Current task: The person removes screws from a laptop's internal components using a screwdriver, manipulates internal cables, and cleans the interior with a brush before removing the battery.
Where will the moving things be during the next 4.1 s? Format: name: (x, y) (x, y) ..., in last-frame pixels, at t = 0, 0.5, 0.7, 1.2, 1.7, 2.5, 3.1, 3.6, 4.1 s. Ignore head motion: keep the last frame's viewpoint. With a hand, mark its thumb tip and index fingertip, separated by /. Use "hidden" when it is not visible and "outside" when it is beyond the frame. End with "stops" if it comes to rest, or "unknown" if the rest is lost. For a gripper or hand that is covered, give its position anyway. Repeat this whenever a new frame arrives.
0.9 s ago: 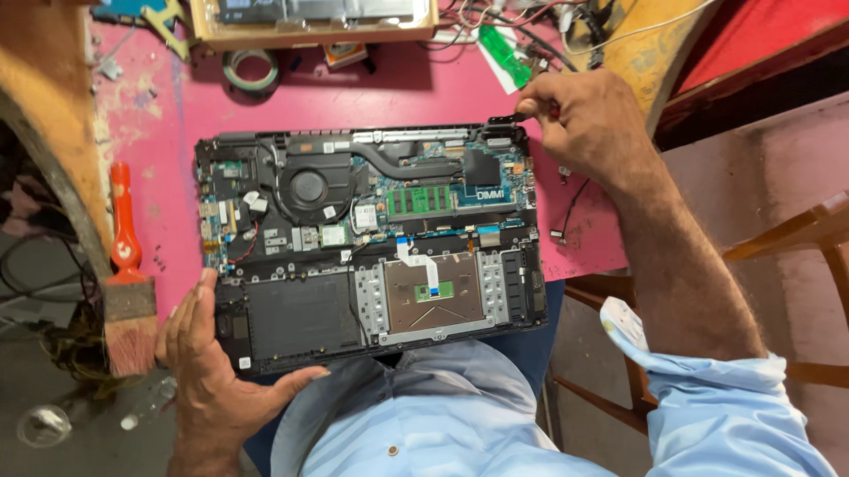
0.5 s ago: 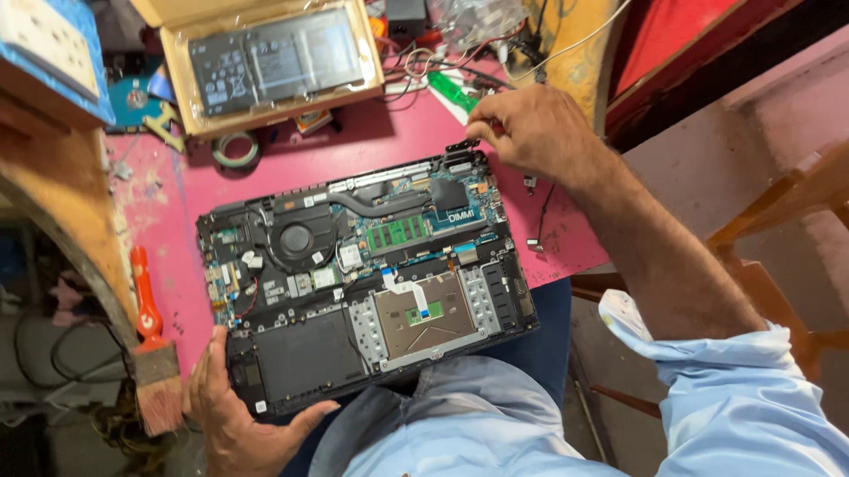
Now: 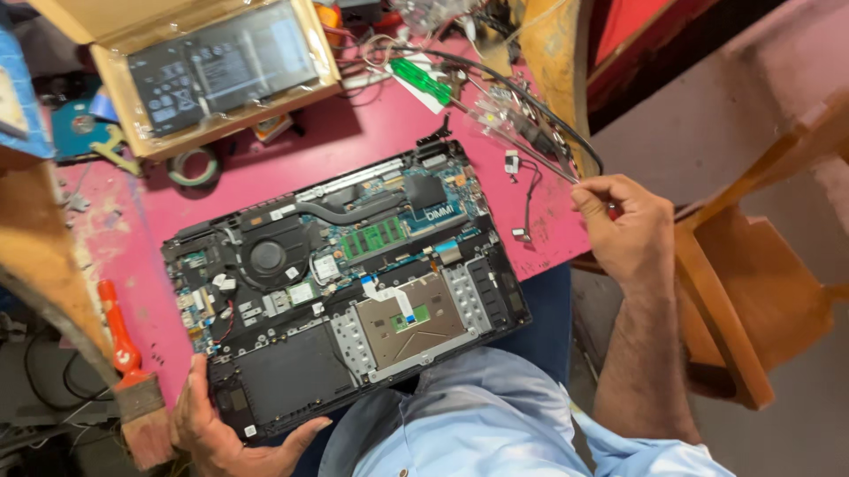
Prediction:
small red-handled screwdriver: (613, 209) (606, 188) (594, 184) (571, 185) (550, 172) (553, 204) stops
clear plastic bag of parts: (431, 13) (431, 13) (431, 13) (431, 13) (431, 13) (431, 13) (431, 13) outside outside
left hand: (323, 418)/(193, 368) (314, 421)/(174, 383) (317, 421)/(178, 381) (313, 424)/(173, 385) (312, 426)/(167, 389) (306, 427)/(170, 387) (315, 420)/(177, 379) (313, 425)/(178, 380) (320, 421)/(182, 381)
right hand: (578, 185)/(580, 184) (589, 205)/(602, 158) (577, 198)/(599, 152) (553, 195)/(568, 173) (528, 182)/(545, 168) (558, 173)/(561, 168) (497, 128)/(507, 107) unknown

